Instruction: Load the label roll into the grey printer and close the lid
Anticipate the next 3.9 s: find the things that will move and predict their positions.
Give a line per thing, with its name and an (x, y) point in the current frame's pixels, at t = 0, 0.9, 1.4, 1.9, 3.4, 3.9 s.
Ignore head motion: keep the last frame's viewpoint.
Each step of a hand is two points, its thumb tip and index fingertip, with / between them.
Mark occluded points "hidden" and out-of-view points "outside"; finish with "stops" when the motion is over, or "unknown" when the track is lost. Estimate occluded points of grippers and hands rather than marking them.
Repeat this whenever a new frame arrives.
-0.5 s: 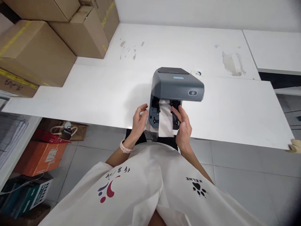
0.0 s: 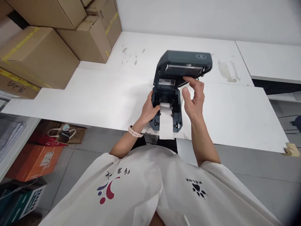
grey label printer with hinged lid: (170, 91) (169, 86) stops
large white label roll: (195, 82) (195, 82) (195, 82) (195, 81) (166, 102) (166, 101)
small white label roll: (165, 105) (196, 118) (198, 101) stops
left hand: (162, 104)/(154, 90) (159, 103)/(154, 91) (157, 104)/(153, 91) stops
right hand: (184, 89)/(182, 79) (194, 121)/(192, 114) (199, 103)/(200, 94) (190, 83)/(192, 80) (162, 130)/(158, 118) (161, 131)/(156, 119)

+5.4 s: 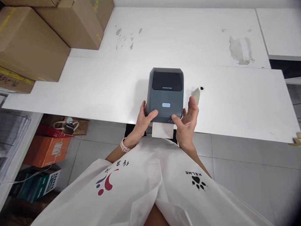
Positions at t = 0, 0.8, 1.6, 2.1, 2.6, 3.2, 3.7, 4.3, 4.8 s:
grey label printer with hinged lid: (166, 95) (166, 95) (166, 96) (166, 97) (165, 97) (168, 72) stops
large white label roll: hidden hidden hidden hidden hidden (164, 92) (161, 89) (209, 57) (195, 65)
left hand: (156, 109)/(146, 98) (156, 113)/(151, 102) (145, 117)/(145, 125) (148, 113)/(147, 100) (145, 113)/(146, 99) (155, 96)/(151, 79) (153, 98)/(152, 80) stops
right hand: (175, 115)/(194, 97) (174, 111)/(184, 98) (168, 104)/(186, 82) (180, 111)/(188, 96) (186, 114)/(186, 100) (190, 45)/(218, 4) (158, 99)/(155, 80) (201, 61)/(209, 41) (204, 76)/(209, 62)

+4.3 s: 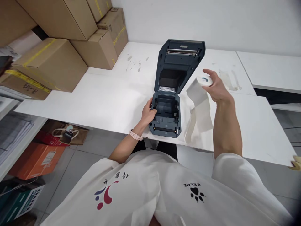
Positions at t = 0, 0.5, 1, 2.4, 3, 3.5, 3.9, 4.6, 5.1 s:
grey label printer with hinged lid: (169, 91) (169, 91) (169, 90) (169, 90) (170, 92) (167, 112) (167, 111) (167, 111) (170, 111)
large white label roll: (202, 84) (192, 89) stops
small white label roll: (197, 109) (197, 109) (189, 102) (165, 112) stops
left hand: (155, 112)/(154, 97) (155, 112)/(154, 97) (155, 112)/(154, 97) (161, 111)/(154, 99) (160, 127)/(149, 113) (161, 121)/(153, 111) (157, 125)/(151, 115) (156, 132)/(153, 144) (147, 124)/(151, 113)
right hand: (196, 86)/(202, 71) (200, 97)/(203, 87) (185, 110)/(178, 100) (163, 130)/(160, 124) (228, 48)/(191, 53) (177, 124)/(171, 113) (178, 124)/(169, 116) (168, 126)/(167, 122) (181, 132)/(192, 117)

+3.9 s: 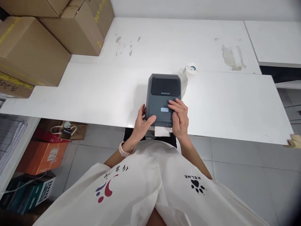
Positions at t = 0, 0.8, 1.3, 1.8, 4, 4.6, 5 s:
grey label printer with hinged lid: (164, 100) (164, 100) (166, 100) (167, 77) (166, 74) stops
large white label roll: (190, 72) (190, 72) (190, 72) (190, 72) (162, 94) stops
left hand: (154, 116)/(147, 106) (152, 124)/(151, 136) (143, 116)/(146, 104) (156, 100)/(149, 84) (151, 100)/(145, 82) (152, 98)/(147, 84) (153, 100)/(146, 88)
right hand: (175, 114)/(166, 106) (165, 117)/(164, 112) (179, 122)/(191, 104) (190, 67)/(206, 38) (163, 102)/(157, 89) (156, 125)/(152, 114) (155, 127)/(151, 116)

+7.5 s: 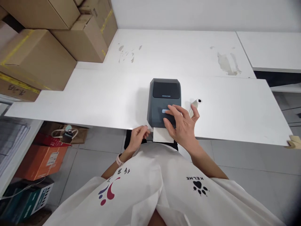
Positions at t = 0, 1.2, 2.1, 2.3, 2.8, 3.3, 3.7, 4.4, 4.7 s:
grey label printer with hinged lid: (165, 103) (169, 95) (166, 79) stops
large white label roll: (163, 100) (163, 100) (162, 99) (190, 87) (192, 81) stops
small white label roll: (198, 102) (198, 102) (198, 102) (198, 102) (198, 102) (197, 103) (161, 97) (162, 101) (162, 101)
left hand: (147, 126)/(149, 135) (149, 102)/(147, 88) (152, 103)/(150, 88) (152, 103)/(150, 88) (152, 103)/(149, 88) (152, 104)/(150, 88) (152, 104)/(150, 88) (157, 102)/(150, 87) (158, 101)/(150, 88)
right hand: (166, 119)/(165, 104) (191, 108)/(203, 78) (160, 107)/(154, 91) (186, 100)/(178, 73) (186, 85)/(192, 73) (196, 106)/(190, 101) (161, 99)/(156, 96) (156, 135)/(155, 117) (158, 135)/(156, 119)

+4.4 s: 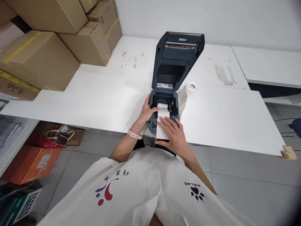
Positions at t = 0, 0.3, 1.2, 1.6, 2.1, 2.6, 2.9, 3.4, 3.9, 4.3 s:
grey label printer with hinged lid: (167, 87) (167, 87) (166, 109) (166, 111) (166, 112) (169, 107) (170, 96) (167, 86) stops
small white label roll: (163, 107) (163, 107) hidden hidden hidden hidden (163, 107) (162, 105) (198, 115) (199, 108)
left hand: (158, 108)/(151, 93) (159, 107)/(151, 93) (146, 115)/(147, 109) (161, 121)/(154, 110) (166, 137)/(163, 144) (139, 122)/(142, 127) (155, 109)/(151, 99) (155, 108)/(150, 92) stops
right hand: (155, 140)/(156, 122) (157, 140)/(156, 124) (177, 117)/(170, 115) (176, 119)/(168, 114) (168, 123)/(164, 118) (184, 129)/(192, 111) (194, 94)/(206, 69) (164, 96)/(160, 95) (194, 119)/(191, 113) (198, 105)/(200, 97)

